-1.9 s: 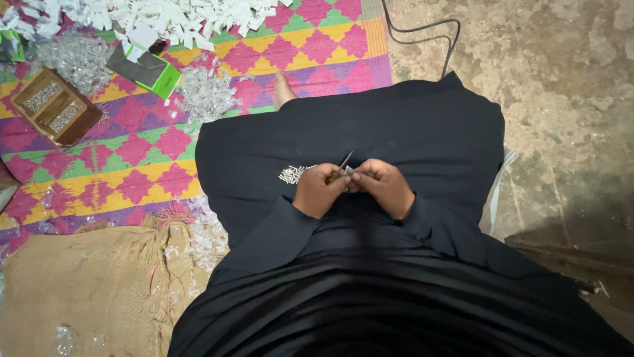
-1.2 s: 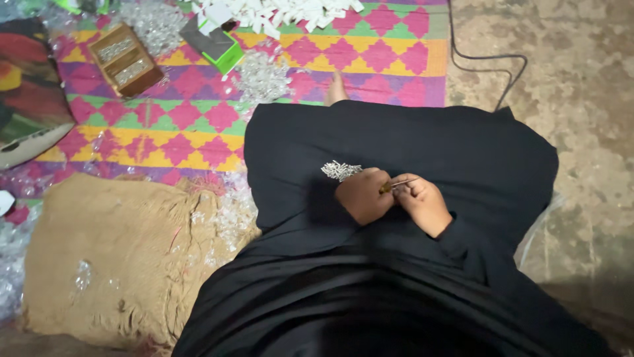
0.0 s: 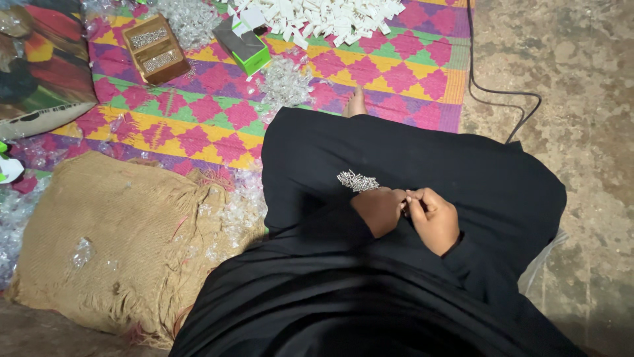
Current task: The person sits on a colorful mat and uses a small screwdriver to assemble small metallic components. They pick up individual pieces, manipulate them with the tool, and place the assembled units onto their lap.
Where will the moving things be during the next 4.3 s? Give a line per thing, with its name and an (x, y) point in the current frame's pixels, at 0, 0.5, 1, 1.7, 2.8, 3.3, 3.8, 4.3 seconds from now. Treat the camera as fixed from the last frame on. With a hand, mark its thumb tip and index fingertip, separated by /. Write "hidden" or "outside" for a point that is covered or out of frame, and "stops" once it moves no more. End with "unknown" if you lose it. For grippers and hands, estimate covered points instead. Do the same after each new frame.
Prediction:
small clear screw packet: (407, 199) (412, 190) (404, 205) (404, 200) (396, 205) (400, 205) (396, 204) (404, 200)
left hand: (401, 203)/(402, 199) (400, 195)/(392, 195) (404, 204)/(396, 199) (397, 198)/(394, 195) (393, 201)/(388, 197) (398, 207)/(398, 199) (397, 203)/(391, 201) (404, 205)/(403, 198)
right hand: (413, 197)/(410, 195) (410, 197)/(407, 202) (403, 209)/(403, 212) (407, 202)/(400, 204) (403, 206)/(398, 201) (401, 209)/(398, 204) (398, 211)/(398, 202) (406, 206)/(408, 203)

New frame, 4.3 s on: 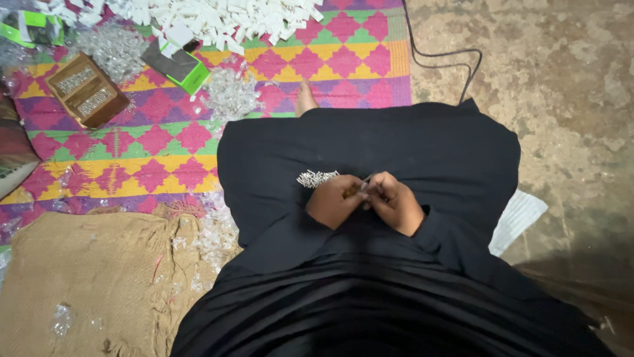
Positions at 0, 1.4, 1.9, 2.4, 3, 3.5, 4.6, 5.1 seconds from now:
yellow-handled screwdriver: (355, 189) (337, 184) (324, 178) (315, 174) (317, 178) (334, 188) (350, 189) (348, 187)
left hand: (365, 194)/(363, 187) (334, 191)/(333, 183) (317, 188)/(313, 179) (302, 164)/(300, 168) (313, 179)/(311, 178) (336, 190)/(335, 190) (362, 194)/(356, 187) (353, 189)/(348, 188)

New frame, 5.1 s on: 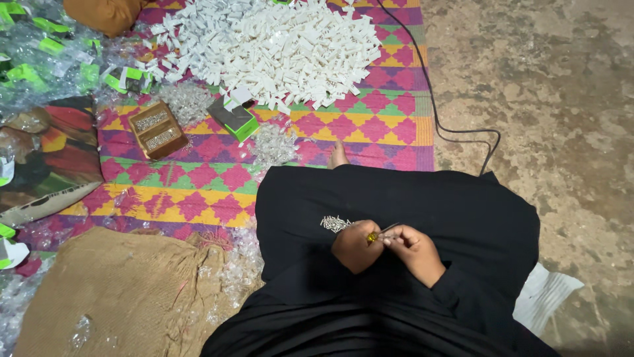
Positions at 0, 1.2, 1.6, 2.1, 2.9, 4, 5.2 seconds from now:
small clear screw packet: (383, 238) (403, 228) (394, 232) (394, 228) (382, 238) (378, 236) (379, 242)
left hand: (382, 237)/(376, 236) (383, 240)/(386, 234) (377, 239)/(378, 240) (383, 239)/(377, 234) (379, 233)/(376, 229) (370, 229)/(367, 227) (379, 236)/(379, 236)
right hand: (388, 241)/(386, 238) (406, 227)/(399, 225) (397, 230)/(393, 229) (393, 230)/(388, 234) (381, 244)/(380, 244) (381, 245)/(384, 248) (386, 242)/(385, 244)

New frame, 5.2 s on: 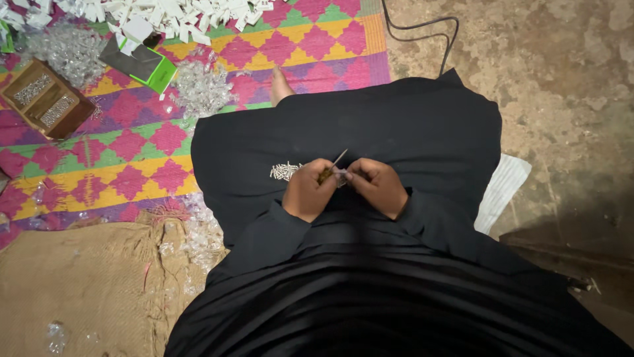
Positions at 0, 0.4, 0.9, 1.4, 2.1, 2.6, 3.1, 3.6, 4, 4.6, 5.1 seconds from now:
yellow-handled screwdriver: (329, 170) (290, 154) (281, 165) (306, 175) (333, 166) (338, 167) (335, 166) (332, 164) (326, 162) (332, 164) (337, 174)
small clear screw packet: (341, 177) (302, 154) (274, 167) (247, 181) stops
left hand: (338, 173)/(339, 172) (296, 158)/(291, 152) (281, 173)/(278, 167) (312, 180)/(306, 178) (343, 171)/(338, 166) (345, 172)/(343, 165) (342, 169)/(339, 166) (343, 169)/(342, 169) (334, 169)/(336, 171) (342, 171)/(340, 171) (343, 179)/(337, 175)
right hand: (348, 175)/(347, 178) (355, 169)/(353, 168) (346, 193)/(333, 190) (348, 175)/(346, 171) (350, 164)/(345, 161) (351, 166)/(351, 168) (352, 165)/(350, 169) (352, 166)/(347, 169) (353, 161)/(349, 167) (349, 167)/(347, 172) (345, 178)/(349, 176)

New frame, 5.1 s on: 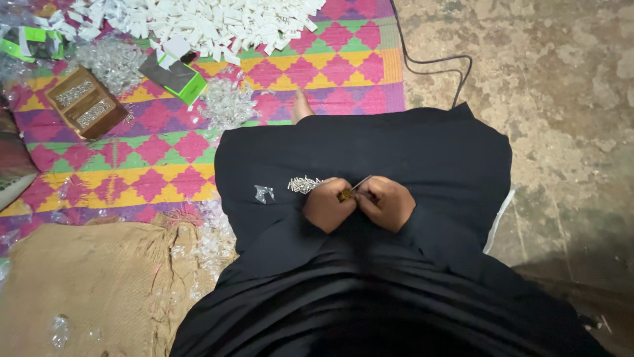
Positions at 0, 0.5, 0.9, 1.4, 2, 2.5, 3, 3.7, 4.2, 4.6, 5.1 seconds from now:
yellow-handled screwdriver: (350, 192) (344, 185) (348, 189) (353, 193) (351, 189) (350, 186) (355, 194) (351, 186) (344, 182) (338, 177) (345, 183)
small clear screw packet: (357, 195) (355, 193) (358, 193) (378, 173) (359, 189) (366, 178) (367, 198) (359, 189) (354, 194) (353, 190) (357, 193)
left hand: (355, 197)/(350, 193) (356, 192)/(354, 190) (356, 193)/(353, 190) (358, 195)/(361, 185) (357, 193)/(355, 193) (351, 188)/(346, 184) (365, 202)/(356, 195) (355, 185)/(347, 188) (340, 183)/(337, 181) (346, 183)/(343, 181) (353, 185)/(351, 183)
right hand: (358, 196)/(362, 194) (360, 189)/(356, 190) (363, 191)/(360, 194) (383, 170)/(378, 175) (360, 187)/(362, 184) (361, 185)/(361, 191) (363, 199)/(361, 199) (363, 194)/(360, 196) (364, 191)/(363, 195) (366, 183)/(364, 184) (361, 187)/(358, 190)

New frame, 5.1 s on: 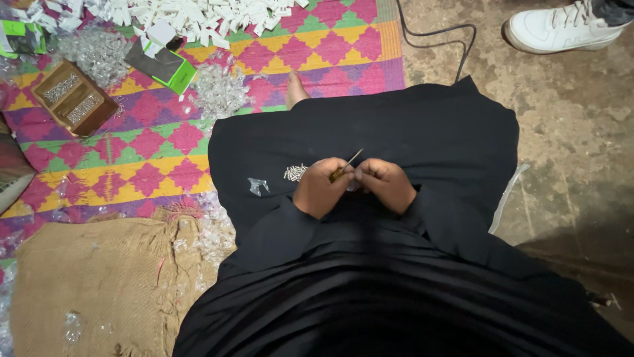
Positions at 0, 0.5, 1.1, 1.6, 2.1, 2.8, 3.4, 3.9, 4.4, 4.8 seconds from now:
yellow-handled screwdriver: (341, 171) (305, 152) (310, 163) (356, 180) (343, 171) (350, 176) (342, 173) (343, 173) (343, 172) (336, 165)
small clear screw packet: (355, 180) (320, 156) hidden hidden hidden hidden hidden hidden hidden hidden
left hand: (349, 172)/(348, 170) (316, 157)/(311, 155) (311, 166)/(307, 163) (350, 175)/(347, 176) (354, 177)/(350, 171) (362, 181)/(359, 175) (356, 180)/(354, 175) (355, 179)/(354, 178) (354, 179)/(350, 180) (348, 172)/(347, 172)
right hand: (359, 174)/(356, 177) (367, 168)/(364, 169) (367, 169)/(365, 169) (369, 172)/(368, 171) (360, 179)/(355, 177) outside (360, 168)/(359, 169) (362, 173)/(359, 175) (362, 87)/(360, 52) (351, 141)/(350, 134)

